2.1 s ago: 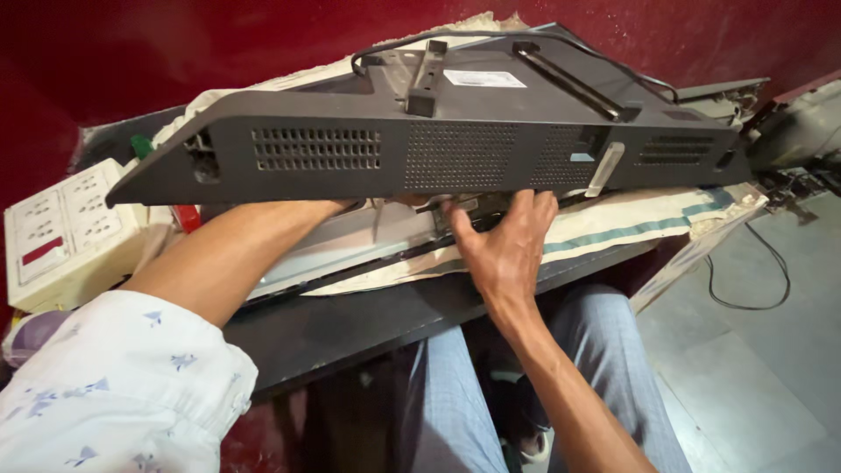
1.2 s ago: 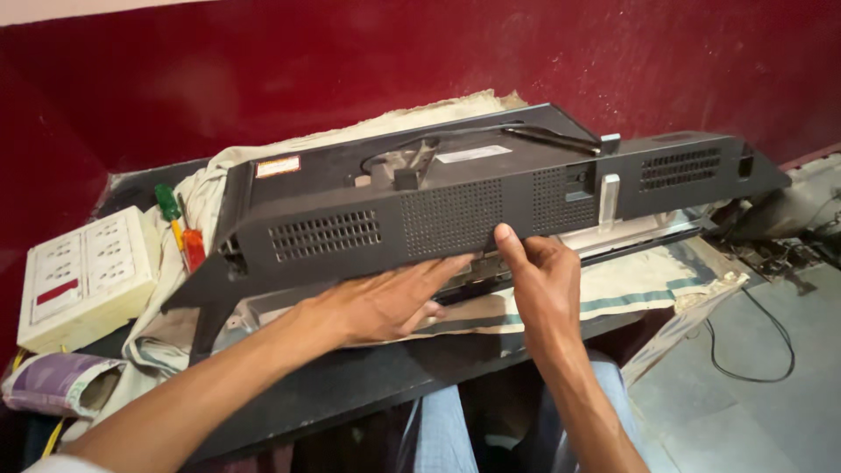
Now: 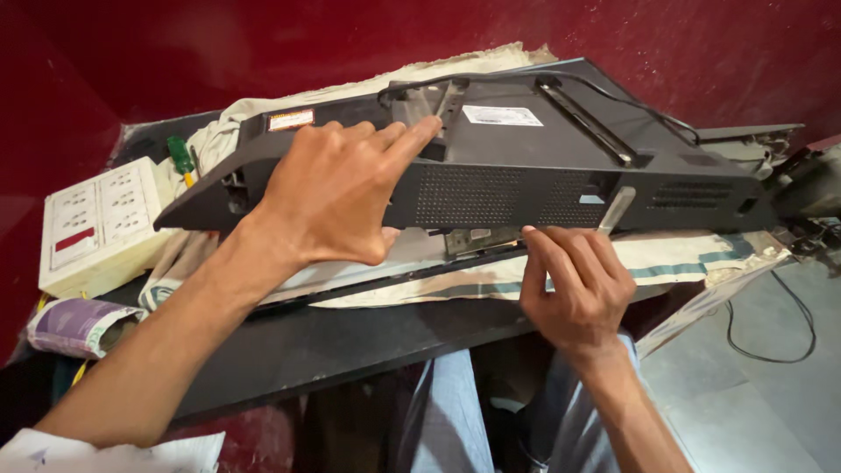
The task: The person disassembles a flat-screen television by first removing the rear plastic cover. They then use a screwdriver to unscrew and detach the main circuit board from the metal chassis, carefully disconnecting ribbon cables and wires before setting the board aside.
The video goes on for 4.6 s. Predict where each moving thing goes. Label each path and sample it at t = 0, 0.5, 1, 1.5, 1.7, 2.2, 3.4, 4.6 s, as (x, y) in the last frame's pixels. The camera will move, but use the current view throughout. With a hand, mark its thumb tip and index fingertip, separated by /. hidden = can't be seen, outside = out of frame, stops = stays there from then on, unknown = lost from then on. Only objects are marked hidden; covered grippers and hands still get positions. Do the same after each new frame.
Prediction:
black plastic TV rear cover: (473, 168) (480, 137) (480, 135) (500, 161) (498, 142) (529, 148) (538, 150) (501, 155)
left hand: (386, 222)/(429, 112) (381, 217)/(415, 82) (384, 220)/(406, 100) (408, 239)/(426, 128) (411, 228)/(433, 106) (426, 241)/(458, 98) (462, 221)/(496, 132) (428, 199)/(465, 128)
right hand: (537, 239)/(530, 232) (614, 156)/(619, 113) (595, 135)/(589, 88) (623, 153)/(620, 124) (637, 133)/(625, 102) (651, 145)/(653, 96) (508, 244)/(550, 223) (478, 210)/(499, 209)

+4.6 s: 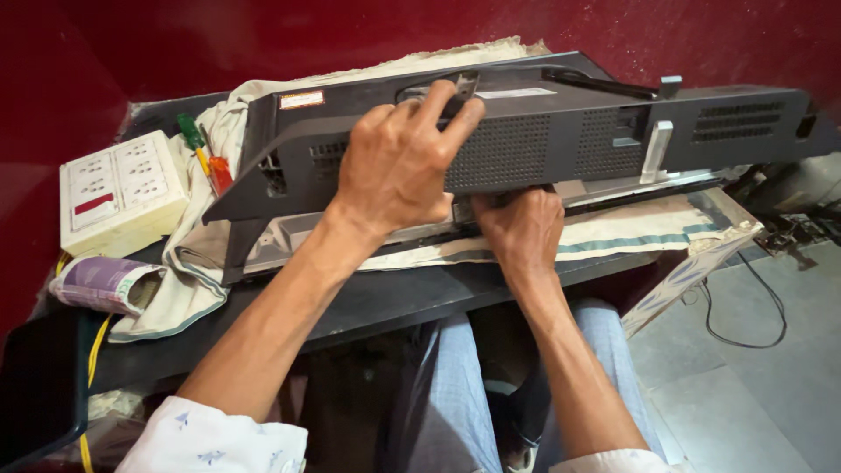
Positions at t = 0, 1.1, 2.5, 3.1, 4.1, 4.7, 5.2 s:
black plastic TV rear cover: (499, 127) (494, 133) (512, 120) (527, 129) (501, 117) stops
left hand: (432, 168)/(468, 101) (427, 178)/(461, 120) (470, 201)/(486, 171) (483, 171)/(500, 143) (430, 127)/(443, 100) (430, 122)/(442, 100) (426, 120)/(438, 99)
right hand: (476, 183)/(494, 184) (545, 169)/(528, 188) (555, 160)/(531, 181) (545, 194)/(542, 187) (499, 198)/(518, 180) (496, 197)/(515, 178) (494, 196)/(511, 180)

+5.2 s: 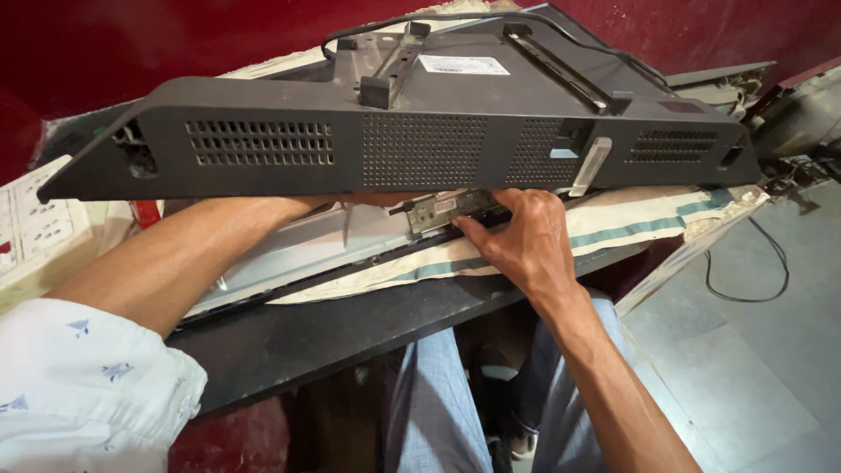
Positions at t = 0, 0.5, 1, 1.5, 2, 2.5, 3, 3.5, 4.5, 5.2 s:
black plastic TV rear cover: (449, 113) (449, 114) (445, 114) (449, 116) (445, 102) (452, 70) (477, 99) (477, 108) (461, 127) (453, 136)
left hand: (351, 132)/(367, 99) (349, 130)/(366, 101) (343, 124)/(361, 100) (339, 115)/(358, 94) (412, 172)/(430, 155) (425, 205)/(486, 196) (347, 195)/(407, 71) (359, 221)/(407, 93) (353, 215)/(407, 113) (348, 213)/(405, 126)
right hand: (461, 220)/(482, 195) (460, 220)/(482, 189) (455, 220)/(480, 192) (453, 219)/(480, 193) (489, 183)/(501, 177) (526, 146)/(520, 147) (503, 181)/(501, 169) (437, 106)/(422, 82) (411, 74)/(373, 39) (427, 114)/(402, 98)

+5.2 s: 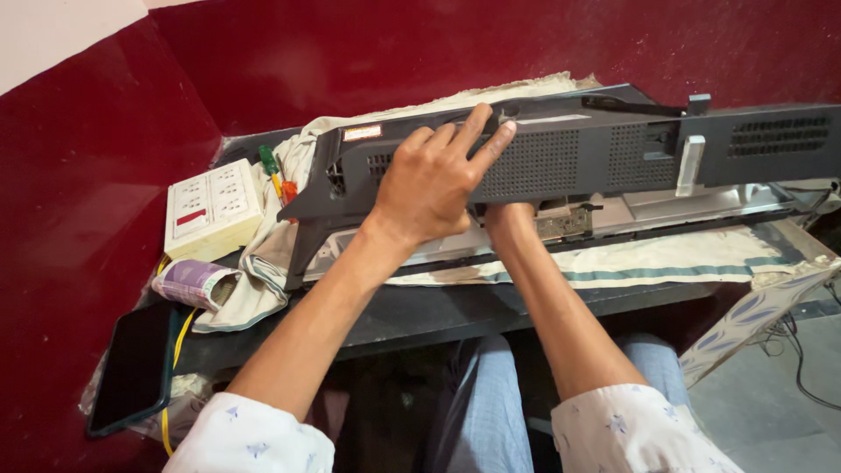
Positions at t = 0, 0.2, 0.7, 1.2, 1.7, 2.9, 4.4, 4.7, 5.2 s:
black plastic TV rear cover: (541, 139) (542, 139) (553, 91) (570, 4) outside (718, 12) (656, 92) (597, 97) (575, 90)
left hand: (454, 190)/(509, 128) (451, 193)/(509, 128) (461, 139)/(505, 46) (458, 29)/outside outside (649, 258)/(608, 198) (489, 73)/(510, 65) (465, 64)/(489, 58) (458, 44)/(480, 30)
right hand: (518, 134)/(500, 124) (488, 151)/(492, 142) (603, 176)/(615, 141) (700, 48)/outside outside outside (738, 65)/(683, 107) (622, 128)/(599, 141) (533, 155)/(556, 136)

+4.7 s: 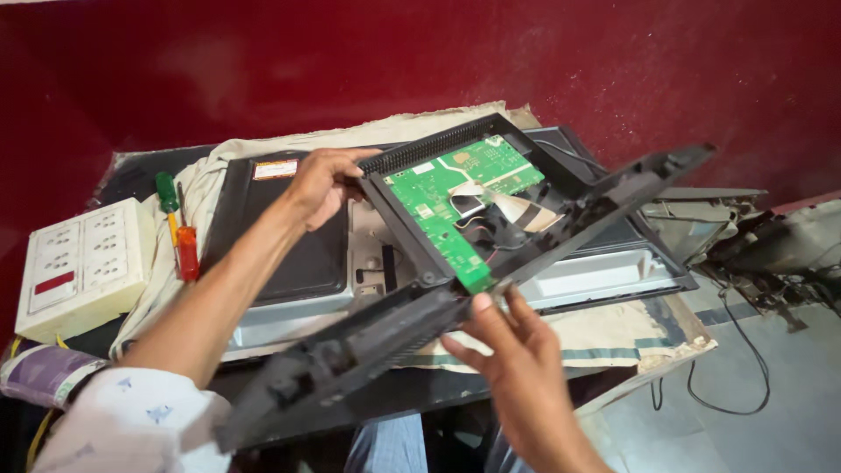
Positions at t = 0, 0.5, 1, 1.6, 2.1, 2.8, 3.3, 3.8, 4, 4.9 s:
black plastic TV rear cover: (480, 230) (464, 211) (468, 156) (463, 156) (456, 153) (456, 152) (463, 164) (461, 163) (462, 164) (448, 153)
left hand: (359, 168)/(388, 155) (357, 136)/(382, 118) (370, 54)/(400, 26) (350, 58)/(371, 18) (334, 59)/(344, 36) (329, 75)/(351, 60) (357, 99)/(381, 95) (359, 110)/(376, 102) (350, 109)/(372, 102) (349, 118)/(369, 130)
right hand: (483, 299)/(475, 284) (404, 309)/(441, 261) (398, 231)/(402, 249) (404, 260)/(391, 260) (473, 235)/(479, 219) (476, 236)/(477, 224) (481, 248)/(486, 231) (482, 249)/(488, 231) (482, 247)/(487, 233) (395, 236)/(398, 236)

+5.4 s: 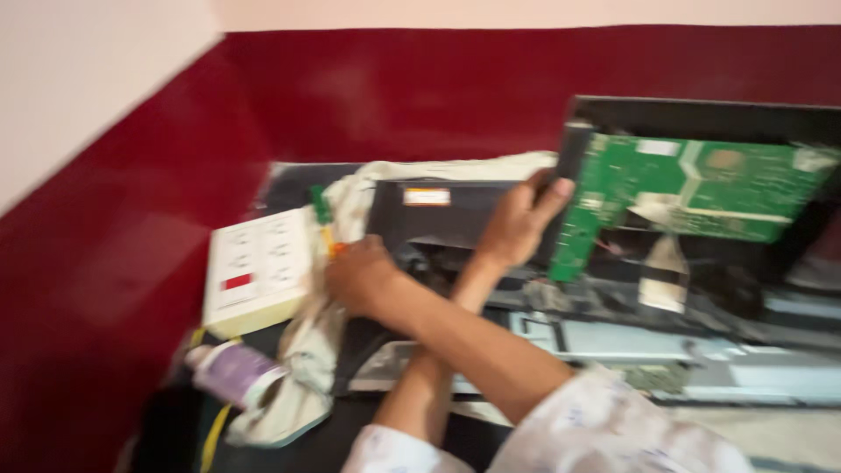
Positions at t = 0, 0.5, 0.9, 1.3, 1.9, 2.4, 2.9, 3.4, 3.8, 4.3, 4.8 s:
orange-handled screwdriver: (338, 246) (332, 246) (330, 245) (471, 277) (625, 380) (611, 364) (609, 362) (618, 353) (628, 353) stops
left hand: (566, 182)/(570, 181) (563, 182)/(569, 186) (565, 180)/(567, 186) (567, 182)/(569, 182) (582, 257)/(576, 157) (589, 256)/(567, 158) (588, 255)/(568, 162) (586, 247)/(571, 170) (585, 244)/(562, 168) (587, 238)/(558, 160) (590, 243)/(556, 150)
right hand: (344, 294)/(342, 281) (325, 288)/(331, 288) (323, 261)/(320, 254) (549, 349)/(553, 331) (682, 459)/(694, 441) (634, 439)/(656, 421) (635, 434)/(659, 412) (645, 432)/(651, 392) (658, 421)/(671, 390) (653, 412)/(685, 381) (648, 418)/(687, 385)

